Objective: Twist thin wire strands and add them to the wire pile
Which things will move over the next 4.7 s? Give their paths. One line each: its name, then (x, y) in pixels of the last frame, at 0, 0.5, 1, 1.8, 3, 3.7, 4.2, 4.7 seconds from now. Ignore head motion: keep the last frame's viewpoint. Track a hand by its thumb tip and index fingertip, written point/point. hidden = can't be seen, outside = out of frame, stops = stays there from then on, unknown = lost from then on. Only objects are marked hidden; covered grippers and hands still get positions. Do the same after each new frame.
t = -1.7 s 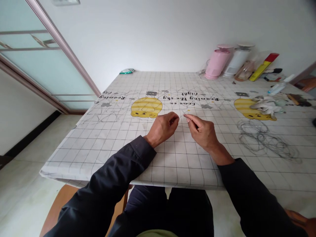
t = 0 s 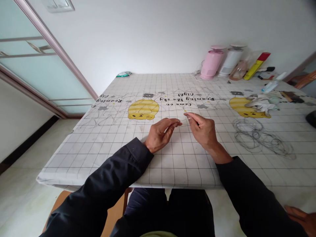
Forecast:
thin wire strand: (183, 118) (180, 118) (184, 122) (152, 118) (164, 116) (163, 118) stops
left hand: (177, 122)/(178, 121) (177, 119)/(177, 124) (185, 140)/(186, 140) (198, 168)/(198, 168) (197, 166)/(196, 164) (156, 115)/(155, 114) (158, 117)/(156, 113) (160, 117)/(160, 119)
right hand: (188, 117)/(183, 114) (188, 118)/(183, 116) (188, 117)/(184, 118) (153, 119)/(152, 120) (166, 115)/(166, 117) (167, 119)/(168, 119) (168, 120)/(169, 121) (168, 122)/(168, 122)

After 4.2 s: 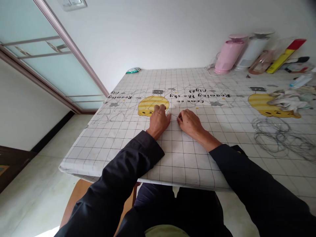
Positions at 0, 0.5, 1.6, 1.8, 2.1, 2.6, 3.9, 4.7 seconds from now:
thin wire strand: (175, 117) (175, 117) (174, 113) (174, 113) (177, 111) (179, 109) (181, 115) (180, 120)
left hand: (168, 114)/(166, 110) (170, 114)/(170, 117) (175, 104)/(170, 112) (174, 106)/(169, 112) (175, 107)/(175, 108) (177, 110)/(181, 111) (178, 112)/(174, 122) (192, 136)/(185, 138)
right hand: (178, 118)/(179, 119) (179, 120)/(179, 120) (175, 117)/(175, 117) (175, 118)/(175, 118) (179, 113)/(179, 114) (182, 109)/(181, 110) (184, 114)/(186, 119) (179, 114)/(182, 120)

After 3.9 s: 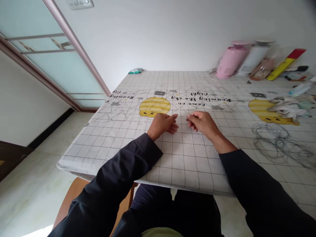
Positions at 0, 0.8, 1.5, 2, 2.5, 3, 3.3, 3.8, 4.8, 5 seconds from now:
thin wire strand: (183, 117) (182, 122) (175, 117) (176, 117) (176, 117) (176, 118) (176, 118) (177, 117) (175, 120) (175, 118)
left hand: (180, 114)/(175, 124) (192, 138)/(186, 140) (168, 117)/(168, 117) (167, 120)/(170, 124) (166, 122)/(170, 125) (166, 121)/(169, 123) (167, 120)/(169, 123) (168, 117)/(169, 121) (165, 119)/(165, 122) (167, 119)/(165, 121)

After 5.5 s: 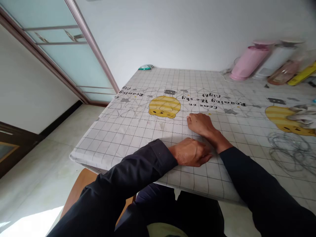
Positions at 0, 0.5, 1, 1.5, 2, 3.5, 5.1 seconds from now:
thin wire strand: (189, 123) (190, 122) (194, 118) (302, 143) (302, 138) hidden hidden
thin wire strand: hidden hidden hidden hidden hidden (290, 164) outside
left hand: (211, 158)/(203, 157) (211, 158)/(203, 157) (209, 156)/(200, 157) (209, 152)/(197, 155) (207, 150)/(197, 153) (206, 151)/(199, 153) (217, 151)/(213, 152)
right hand: (189, 118)/(190, 121) (189, 118)/(192, 122) (194, 116)/(195, 120) (303, 145)/(296, 146) (311, 136)/(306, 136) (296, 172)/(294, 176) outside

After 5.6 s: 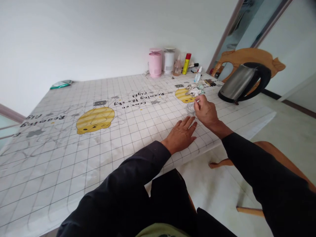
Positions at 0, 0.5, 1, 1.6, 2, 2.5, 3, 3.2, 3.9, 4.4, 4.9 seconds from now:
thin wire strand: (194, 107) (198, 106) (171, 111) (136, 117) (130, 111) (128, 115) (129, 117) (131, 117) (129, 119) (133, 119) (134, 119)
left hand: (195, 137)/(198, 125) (191, 137)/(192, 125) (170, 122)/(166, 118) (131, 116)/(131, 120) (127, 119)/(127, 119) (125, 120)/(129, 118) (124, 120)/(128, 121) (114, 110)/(124, 118) (124, 120)/(128, 117) (128, 124)/(133, 121) (130, 124)/(135, 123)
right hand: (195, 102)/(194, 101) (201, 93)/(201, 95) unknown

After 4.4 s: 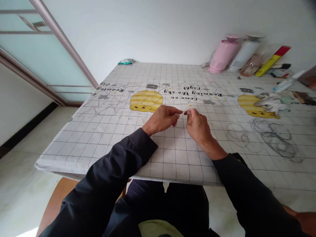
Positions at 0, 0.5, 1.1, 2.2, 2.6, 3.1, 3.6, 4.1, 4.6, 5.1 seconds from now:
thin wire strand: (184, 113) (186, 114) (188, 110) (189, 110) (185, 111) (182, 112) (178, 116) (180, 114) (191, 110) (190, 114)
left hand: (179, 116)/(184, 115) (182, 118)/(187, 118) (184, 108)/(183, 113) (184, 109)/(184, 105) (184, 105)/(184, 109) (185, 107)/(178, 115) (183, 113)/(177, 117) (181, 105)/(178, 110) (192, 123)/(191, 110) (187, 119)/(180, 123)
right hand: (188, 113)/(185, 115) (189, 111)/(185, 115) (195, 108)/(191, 113) (196, 109)/(190, 113) (188, 112)/(184, 114) (185, 116)/(180, 114) (183, 122)/(177, 125) (184, 118)/(180, 120) (192, 110)/(190, 112) (190, 110)/(189, 114)

